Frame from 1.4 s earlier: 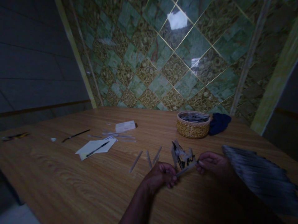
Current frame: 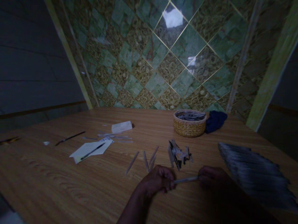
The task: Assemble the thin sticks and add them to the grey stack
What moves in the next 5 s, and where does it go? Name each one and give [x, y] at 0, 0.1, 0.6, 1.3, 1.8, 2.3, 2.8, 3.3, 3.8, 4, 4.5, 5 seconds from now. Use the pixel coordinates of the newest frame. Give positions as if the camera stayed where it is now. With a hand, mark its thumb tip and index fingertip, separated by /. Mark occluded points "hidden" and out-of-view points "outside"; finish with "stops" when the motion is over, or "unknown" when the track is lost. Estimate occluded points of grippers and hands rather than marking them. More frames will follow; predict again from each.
grey translucent pen: [186, 180] [186, 180] [187, 180] [188, 178] [188, 179] [188, 178] [189, 179] [188, 179] [189, 180] [189, 180] [188, 178] [188, 171]
left hand: [174, 186]/[174, 185] [174, 186]/[174, 185] [176, 186]/[175, 186] [179, 182]/[178, 187] [180, 185]/[179, 185] [181, 185]/[179, 184] [184, 186]/[180, 185] [184, 186]/[180, 185] [184, 186]/[180, 185] [184, 187]/[180, 186] [187, 190]/[184, 182] [173, 168]/[171, 176]
right hand: [201, 178]/[201, 183] [201, 179]/[201, 184] [199, 175]/[204, 184] [200, 176]/[200, 177] [198, 174]/[203, 185] [199, 173]/[201, 178] [198, 173]/[203, 182] [200, 170]/[205, 184] [199, 175]/[203, 182] [199, 172]/[206, 186] [200, 170]/[206, 182] [204, 165]/[208, 180]

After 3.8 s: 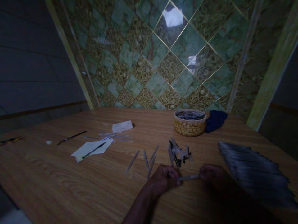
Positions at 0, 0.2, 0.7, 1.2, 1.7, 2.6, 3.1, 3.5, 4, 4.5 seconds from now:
grey translucent pen: [188, 178] [188, 179] [187, 176] [187, 170] [188, 170] [188, 170] [187, 167] [188, 168] [186, 167] [186, 165]
left hand: [183, 185]/[179, 184] [183, 185]/[180, 184] [186, 188]/[183, 181] [173, 167]/[171, 174] [174, 172]/[173, 170] [176, 173]/[174, 170] [175, 170]/[172, 167] [176, 170]/[173, 168] [176, 170]/[173, 169] [175, 168]/[172, 166]
right hand: [198, 173]/[202, 180] [198, 170]/[205, 184] [199, 168]/[205, 181] [203, 164]/[207, 178] [204, 163]/[208, 178] [204, 162]/[210, 177] [204, 161]/[209, 176] [204, 160]/[210, 175] [202, 159]/[206, 173] [203, 157]/[205, 169]

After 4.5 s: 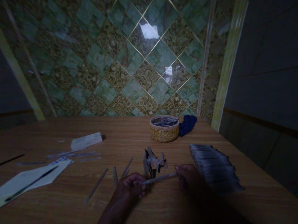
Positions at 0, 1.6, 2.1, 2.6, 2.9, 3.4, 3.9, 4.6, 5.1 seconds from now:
grey translucent pen barrel: [118, 191] [118, 191] [126, 189] [133, 187] [130, 188] [132, 189] [131, 183] [131, 179] [132, 180]
thin dark pen refill: hidden hidden hidden hidden hidden [152, 174] [152, 183] [151, 202] [152, 200]
left hand: [148, 185]/[145, 184] [114, 175]/[113, 180] [129, 182]/[127, 190] [137, 182]/[135, 178] [133, 183]/[135, 173] [137, 181]/[136, 172] [134, 178]/[133, 171] [131, 176]/[129, 172] [134, 175]/[131, 173]

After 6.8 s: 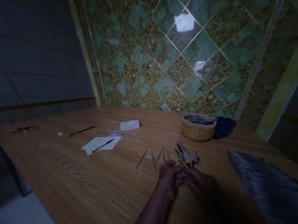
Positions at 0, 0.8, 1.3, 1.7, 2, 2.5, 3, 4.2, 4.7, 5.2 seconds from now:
grey translucent pen barrel: [183, 170] [190, 165] [175, 164] [175, 168] [176, 166] [185, 170] [187, 171] [190, 174] [192, 175] [192, 173]
left hand: [181, 166]/[174, 161] [198, 174]/[199, 170] [179, 158]/[177, 156] [181, 159]/[179, 158] [182, 162]/[181, 160] [192, 172]/[190, 175] [191, 173]/[190, 177] [194, 171]/[198, 183] [196, 173]/[196, 188] [195, 171]/[196, 184]
right hand: [189, 180]/[183, 177] [193, 165]/[192, 169] [197, 169]/[194, 173] [194, 170]/[189, 172] [195, 170]/[192, 173] [192, 176]/[190, 178] [192, 176]/[189, 176] [199, 169]/[196, 169] [201, 172]/[197, 177] [199, 169]/[192, 172]

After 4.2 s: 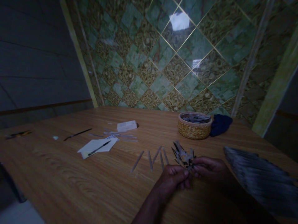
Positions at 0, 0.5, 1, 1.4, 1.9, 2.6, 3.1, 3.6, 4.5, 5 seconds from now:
grey translucent pen barrel: [185, 173] [187, 175] [188, 172] [187, 169] [187, 167] [190, 176] [187, 183] [189, 178] [189, 177] [190, 176]
left hand: [189, 170]/[193, 182] [190, 172]/[191, 187] [190, 170]/[191, 183] [189, 169]/[191, 178] [189, 168]/[190, 180] [193, 174]/[191, 187] [191, 176]/[193, 189] [197, 182]/[192, 190] stops
right hand: [194, 168]/[191, 168] [196, 171]/[192, 176] [194, 168]/[188, 171] [193, 168]/[185, 163] [192, 167]/[187, 164] [195, 170]/[195, 174] [195, 173]/[195, 178] [194, 170]/[206, 183] stops

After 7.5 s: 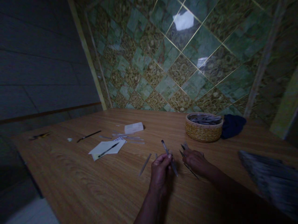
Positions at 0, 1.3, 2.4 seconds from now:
grey translucent pen barrel: [169, 157] [171, 158] [189, 170]
left hand: [172, 155]/[172, 157] [174, 155]/[173, 159] [195, 170]/[192, 172]
right hand: [187, 159]/[185, 163] [189, 159]/[186, 161] [197, 191]/[194, 193]

